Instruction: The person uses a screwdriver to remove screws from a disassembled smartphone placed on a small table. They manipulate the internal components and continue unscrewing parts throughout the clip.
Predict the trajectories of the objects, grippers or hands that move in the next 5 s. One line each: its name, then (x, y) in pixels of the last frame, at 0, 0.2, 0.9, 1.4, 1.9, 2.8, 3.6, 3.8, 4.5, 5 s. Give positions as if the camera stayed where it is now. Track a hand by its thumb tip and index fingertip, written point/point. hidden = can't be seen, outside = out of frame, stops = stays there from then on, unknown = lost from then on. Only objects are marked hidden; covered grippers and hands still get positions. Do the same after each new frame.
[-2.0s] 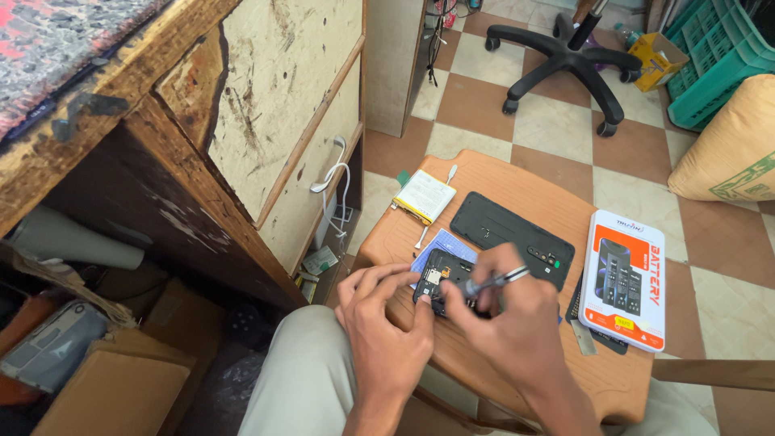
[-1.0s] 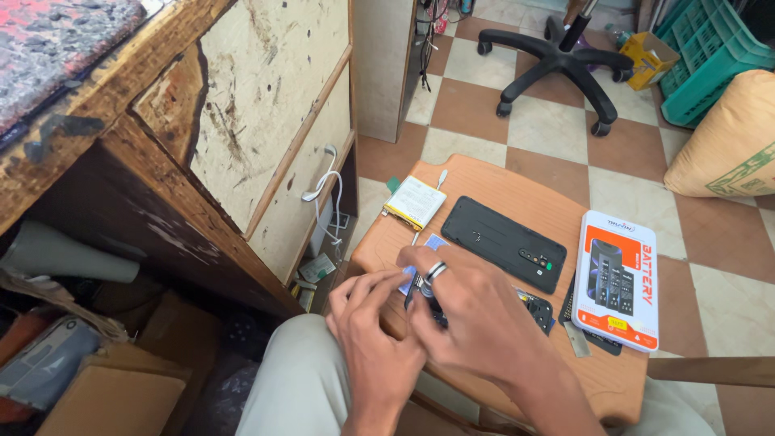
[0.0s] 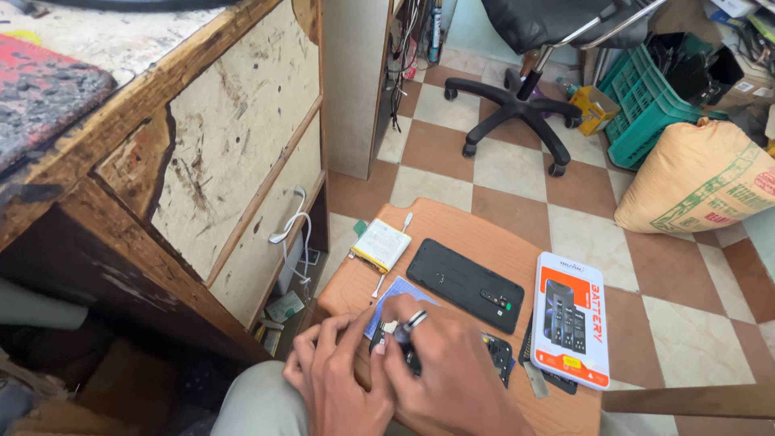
small grey precision screwdriver: (402, 332) (468, 294) (478, 281) (446, 295) (445, 298) (444, 299) (442, 301) (442, 301) (440, 301) (414, 290)
left hand: (382, 353)/(371, 309) (381, 356)/(372, 309) (379, 354)/(372, 310) (377, 350)/(378, 313) (375, 349)/(379, 312) (375, 350)/(378, 314) (395, 352)/(384, 303) (394, 351)/(390, 303) (396, 354)/(378, 308) (396, 353)/(374, 304)
right hand: (387, 336)/(396, 312) (438, 289)/(454, 287) (465, 280)/(482, 277) (431, 288)/(464, 289) (429, 291)/(461, 292) (428, 294)/(460, 293) (423, 298)/(455, 298) (423, 298)/(457, 298) (422, 298)/(455, 297) (395, 299)/(415, 284)

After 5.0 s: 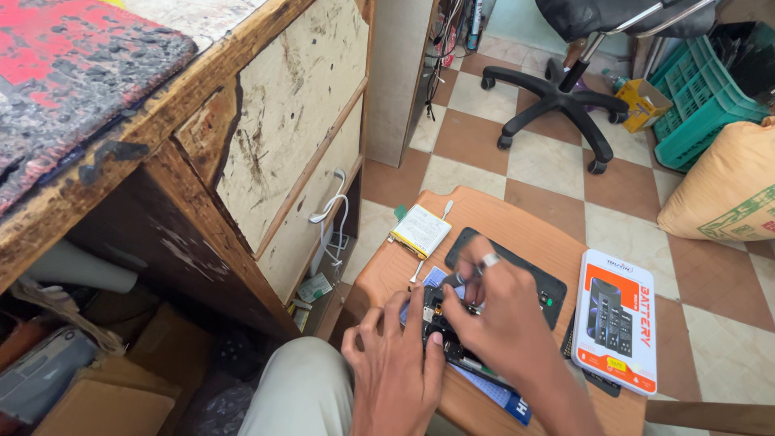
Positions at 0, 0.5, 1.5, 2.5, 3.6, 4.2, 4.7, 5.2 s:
small grey precision screwdriver: (463, 279) (449, 259) (452, 256) (447, 259) (500, 250) (542, 265) (530, 267) (522, 294)
right hand: (442, 286)/(465, 273) (429, 266)/(433, 235) (439, 265)/(437, 236) (434, 262)/(432, 227) (484, 250)/(504, 240) (529, 262)/(551, 258) (521, 264)/(543, 260) (504, 287)/(544, 287)

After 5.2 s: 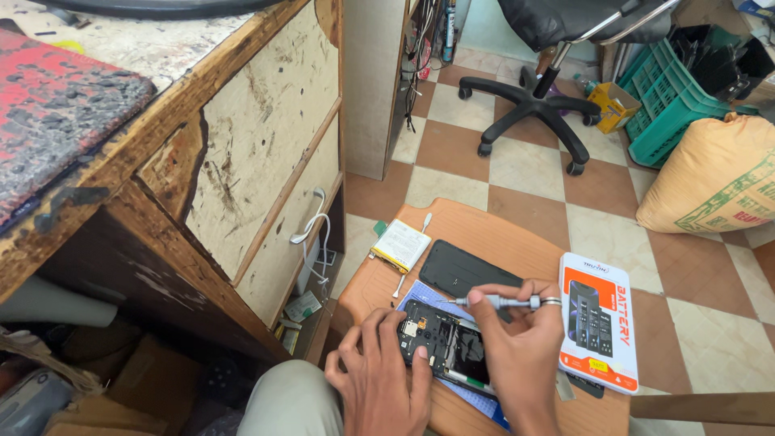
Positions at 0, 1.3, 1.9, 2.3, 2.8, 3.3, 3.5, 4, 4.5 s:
small grey precision screwdriver: (495, 302) (476, 306) (476, 304) (479, 304) (475, 305) (451, 285) (435, 278) (435, 271) (431, 272)
right hand: (478, 295)/(516, 293) (459, 308)/(496, 298) (460, 306)/(498, 294) (461, 307)/(499, 294) (457, 307)/(493, 295) (438, 295)/(444, 271) (424, 287)/(423, 250) (420, 284)/(413, 241) (426, 282)/(423, 254)

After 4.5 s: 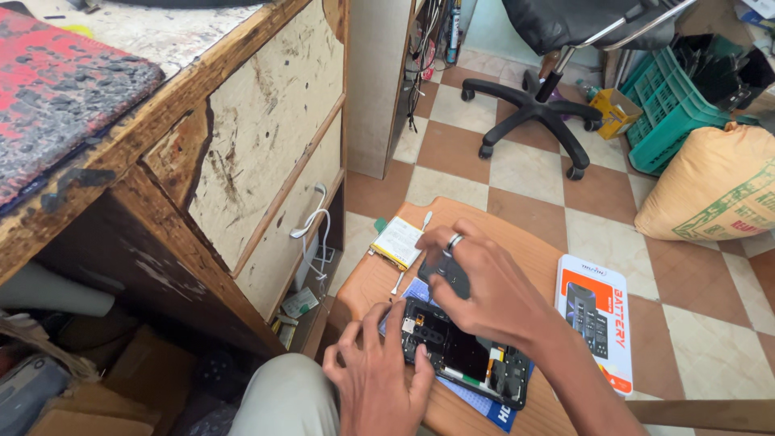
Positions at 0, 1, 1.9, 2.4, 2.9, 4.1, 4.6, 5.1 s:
small grey precision screwdriver: (432, 268) (438, 273) (499, 275) (483, 313) (469, 326) (485, 325) (474, 333) (474, 332)
left hand: (423, 354)/(398, 298) (419, 354)/(396, 297) (418, 355)/(395, 298) (419, 347)/(401, 307) (413, 339)/(404, 328) (401, 352)/(407, 326) (420, 345)/(409, 333) (420, 346)/(409, 337)
right hand: (427, 278)/(425, 250) (425, 280)/(422, 252) (492, 270)/(506, 264) (474, 308)/(507, 307) (459, 324)/(491, 323) (477, 325)/(513, 323) (466, 332)/(499, 328) (464, 333)/(497, 328)

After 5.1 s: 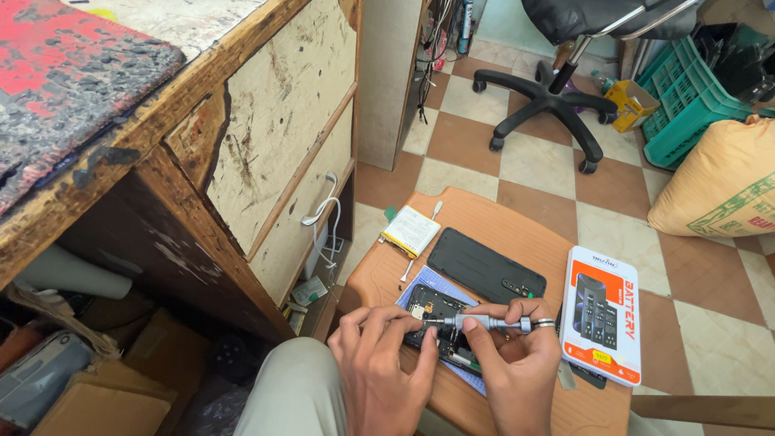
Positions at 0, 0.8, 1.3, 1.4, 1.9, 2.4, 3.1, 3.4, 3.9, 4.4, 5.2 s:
small grey precision screwdriver: (482, 322) (494, 314) (493, 316) (495, 317) (496, 318) (494, 318) (467, 303) (461, 290) (462, 294) (458, 290) (467, 287)
left hand: (428, 334)/(418, 326) (420, 334)/(412, 324) (419, 332)/(410, 324) (419, 332)/(410, 325) (418, 333)/(409, 325) (419, 333)/(411, 324) (416, 330)/(408, 323) (409, 325)/(404, 315) (406, 324)/(400, 314) (399, 324)/(399, 313) (406, 321)/(404, 311)
right hand: (472, 323)/(506, 318) (486, 314)/(520, 312) (484, 314)/(519, 315) (485, 315)/(521, 315) (487, 314)/(522, 315) (487, 316)/(521, 316) (448, 306)/(468, 290) (438, 294)/(447, 266) (436, 300)/(451, 273) (441, 300)/(447, 277) (444, 294)/(459, 276)

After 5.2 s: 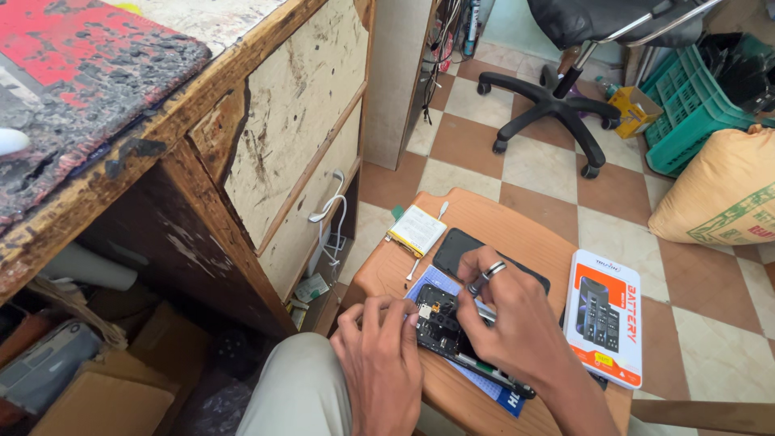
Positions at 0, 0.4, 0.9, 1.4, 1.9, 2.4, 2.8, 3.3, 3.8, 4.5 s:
small grey precision screwdriver: (476, 286) (477, 292) (467, 294) (463, 296) (465, 295) (466, 294) (467, 292) (450, 294) (438, 296) (438, 287)
right hand: (453, 292)/(468, 275) (464, 280)/(486, 283) (454, 288)/(475, 289) (452, 288)/(472, 288) (455, 287)/(477, 287) (456, 286)/(478, 286) (451, 289)/(473, 286) (438, 297)/(453, 285) (427, 301)/(437, 270) (417, 299)/(420, 269)

